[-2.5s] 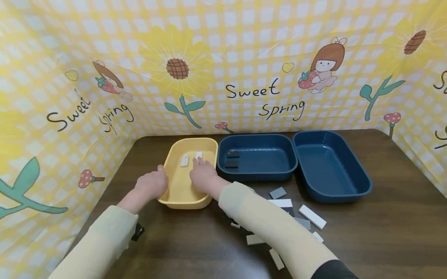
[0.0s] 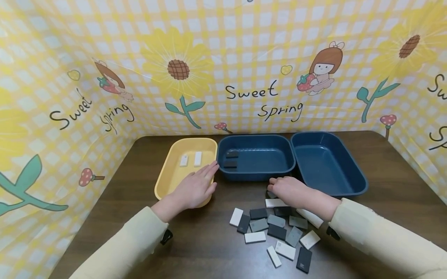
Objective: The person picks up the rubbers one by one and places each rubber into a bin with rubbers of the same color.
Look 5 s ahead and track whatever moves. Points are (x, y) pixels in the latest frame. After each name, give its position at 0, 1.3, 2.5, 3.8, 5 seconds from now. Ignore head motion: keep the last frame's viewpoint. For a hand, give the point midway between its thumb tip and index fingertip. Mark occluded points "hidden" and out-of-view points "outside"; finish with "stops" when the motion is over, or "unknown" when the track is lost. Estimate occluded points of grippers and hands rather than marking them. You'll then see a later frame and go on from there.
gray rubber: (272, 193) (294, 144) (305, 153) stops
left hand: (211, 173) (247, 166) unknown
right hand: (267, 192) (287, 148) (295, 152) (296, 146) (264, 194)

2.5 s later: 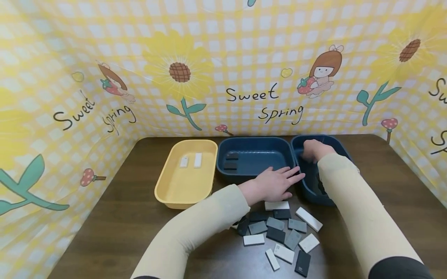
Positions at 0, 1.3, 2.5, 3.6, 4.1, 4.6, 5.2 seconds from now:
long white rubber: (277, 205) (277, 205) (275, 206) (272, 204) (270, 205) (266, 190) (240, 171)
right hand: (295, 155) (296, 149) (263, 197) (261, 205) (261, 203) (255, 190) (229, 169)

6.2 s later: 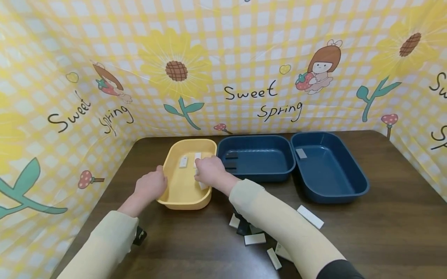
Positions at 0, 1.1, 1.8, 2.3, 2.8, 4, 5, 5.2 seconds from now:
long white rubber: (201, 181) hidden hidden hidden hidden (208, 159) stops
left hand: (156, 174) (155, 174) (156, 173) (157, 173) (156, 176) (162, 168) (218, 176) (218, 176)
right hand: (190, 172) (191, 177) (198, 162) (198, 159) (196, 162) (229, 179) (250, 214) (249, 214)

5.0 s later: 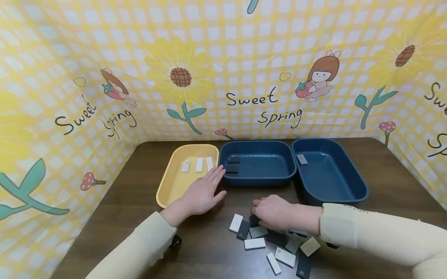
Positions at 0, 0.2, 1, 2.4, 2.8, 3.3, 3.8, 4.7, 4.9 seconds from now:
black rubber: (255, 219) (255, 220) (253, 198) (252, 173) (251, 172) (251, 173) hidden hidden hidden
right hand: (251, 219) (249, 218) (245, 199) (244, 174) (244, 174) (244, 175) (244, 172) (234, 202) (229, 215)

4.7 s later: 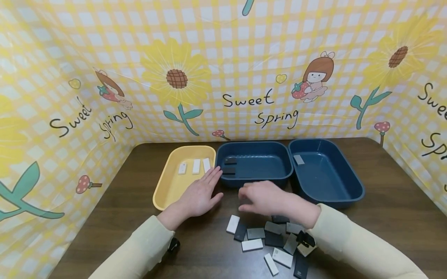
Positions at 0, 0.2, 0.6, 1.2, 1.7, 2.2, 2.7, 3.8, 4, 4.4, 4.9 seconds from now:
white rubber: (233, 224) (233, 224) (231, 224) (232, 224) (245, 200) (246, 187) (226, 178) (186, 196) (186, 195) (183, 194) (179, 185)
right hand: (231, 203) (227, 217) (222, 224) (223, 221) (234, 202) (235, 188) (216, 178) (182, 198) (181, 196) (181, 201) (178, 198)

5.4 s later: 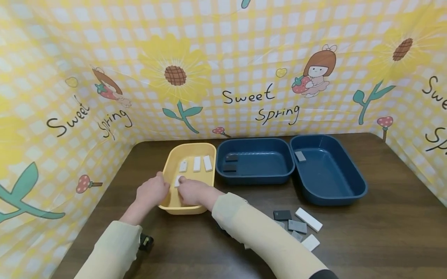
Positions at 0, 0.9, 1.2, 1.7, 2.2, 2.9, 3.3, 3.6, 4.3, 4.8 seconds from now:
black rubber: (244, 230) (244, 230) (244, 230) (244, 230) (243, 228) (239, 226) (238, 222) (242, 201) (251, 160) (244, 165)
left hand: (157, 181) (156, 181) (156, 181) (156, 181) (156, 180) (156, 181) (156, 180) (168, 172) (217, 178) (218, 177)
right hand: (177, 195) (194, 184) (215, 184) (230, 220) (230, 228) (229, 226) (230, 220) (232, 202) (240, 162) (237, 165)

